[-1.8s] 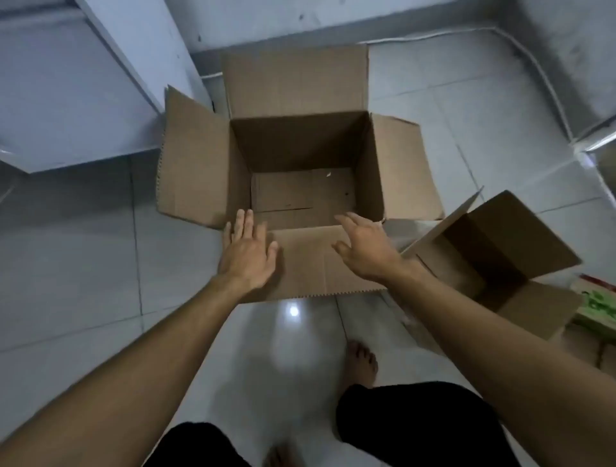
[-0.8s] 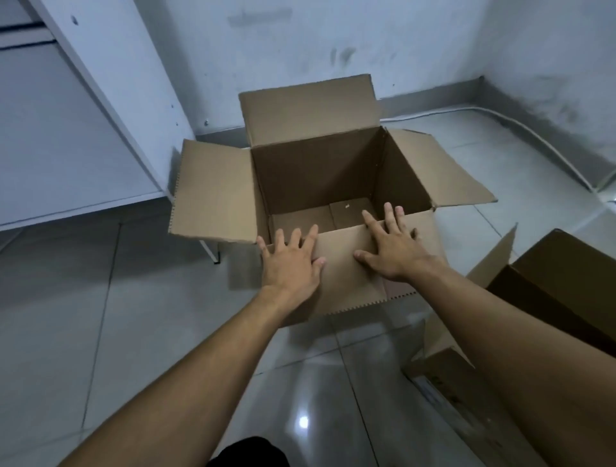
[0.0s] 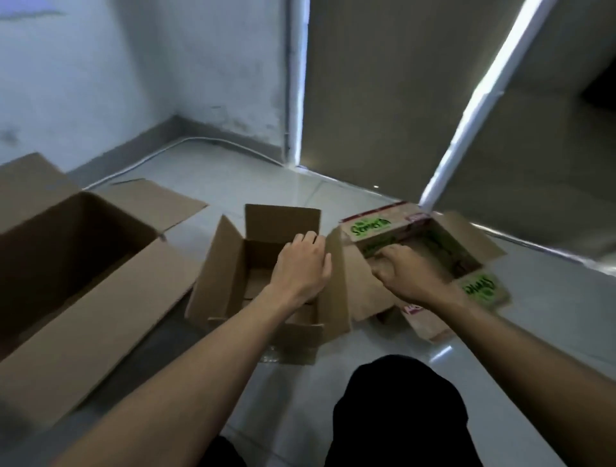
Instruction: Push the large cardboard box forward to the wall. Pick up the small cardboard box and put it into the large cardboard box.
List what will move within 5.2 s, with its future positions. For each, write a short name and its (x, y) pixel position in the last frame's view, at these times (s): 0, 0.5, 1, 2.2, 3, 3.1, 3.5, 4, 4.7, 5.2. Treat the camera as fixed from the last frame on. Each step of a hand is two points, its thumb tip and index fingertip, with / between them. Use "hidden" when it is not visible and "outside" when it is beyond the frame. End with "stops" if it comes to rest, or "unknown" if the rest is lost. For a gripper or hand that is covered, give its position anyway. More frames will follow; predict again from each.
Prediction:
printed Teh Semesta cardboard box: (424, 265) (418, 261) (448, 272) (236, 135) outside outside outside (10, 234) (14, 260) (23, 265)
left hand: (331, 250)/(323, 249) (398, 278)/(376, 277) (399, 288)/(397, 279) (137, 181)/(65, 150) outside outside outside outside outside outside
right hand: (373, 268)/(374, 260) (432, 310)/(422, 287) (425, 309)/(427, 308) (255, 241)/(266, 235) (67, 241)/(60, 247) (64, 240)/(53, 244) (23, 283)/(28, 226) (78, 317)/outside (43, 334)/(11, 333) (57, 310)/(63, 306)

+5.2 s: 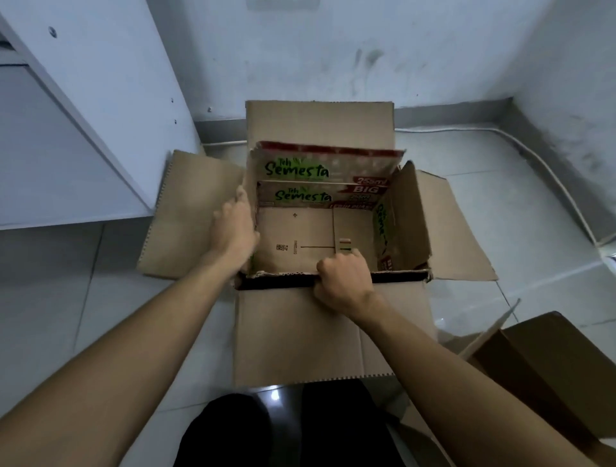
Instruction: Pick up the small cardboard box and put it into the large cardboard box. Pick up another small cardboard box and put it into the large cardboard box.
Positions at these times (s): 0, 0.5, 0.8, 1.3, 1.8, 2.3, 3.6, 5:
small plain cardboard box: (515, 395) (515, 395) (515, 395) (515, 395) (515, 395) (527, 410) (577, 411) (327, 198)
left hand: (255, 233)/(234, 186) (245, 247)/(244, 205) (249, 237)/(246, 198) (271, 224)/(260, 195) (461, 380)/(430, 346) (504, 409)/(459, 369) (556, 359)/(614, 309) (226, 196)/(204, 128)
right hand: (322, 280)/(329, 285) (396, 258)/(406, 225) (406, 237)/(404, 201) (400, 225)/(410, 204) (508, 405)/(521, 371) outside outside (436, 164)/(429, 134)

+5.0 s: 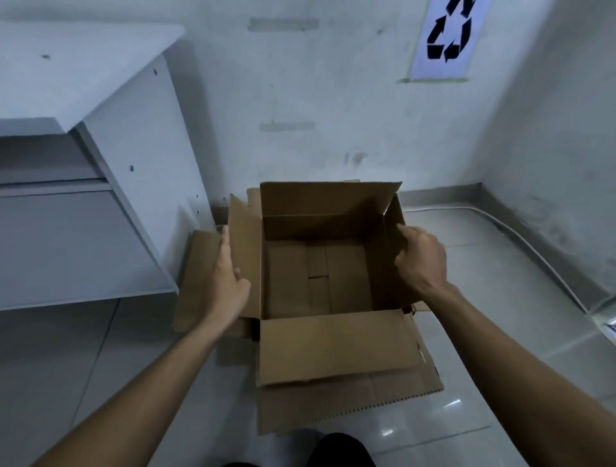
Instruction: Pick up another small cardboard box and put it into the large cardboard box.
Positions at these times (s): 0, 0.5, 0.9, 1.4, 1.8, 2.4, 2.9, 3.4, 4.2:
large plain cardboard box: (332, 376) (332, 376) (332, 376) (332, 376) (322, 292) (313, 258) (304, 212) (301, 191) (305, 186)
left hand: (239, 276)/(226, 225) (251, 280)/(239, 233) (260, 312)/(251, 268) (263, 315)/(255, 272) (298, 343)/(255, 307) (289, 291)/(255, 267) (281, 245)/(254, 228) (281, 219)/(254, 206) (292, 221)/(280, 227)
right hand: (407, 247)/(399, 224) (394, 243)/(388, 221) (378, 315)/(372, 285) (392, 290)/(393, 272) (368, 334)/(387, 300) (354, 293)/(370, 271) (338, 245)/(353, 231) (330, 221)/(344, 211) (368, 207)/(383, 190)

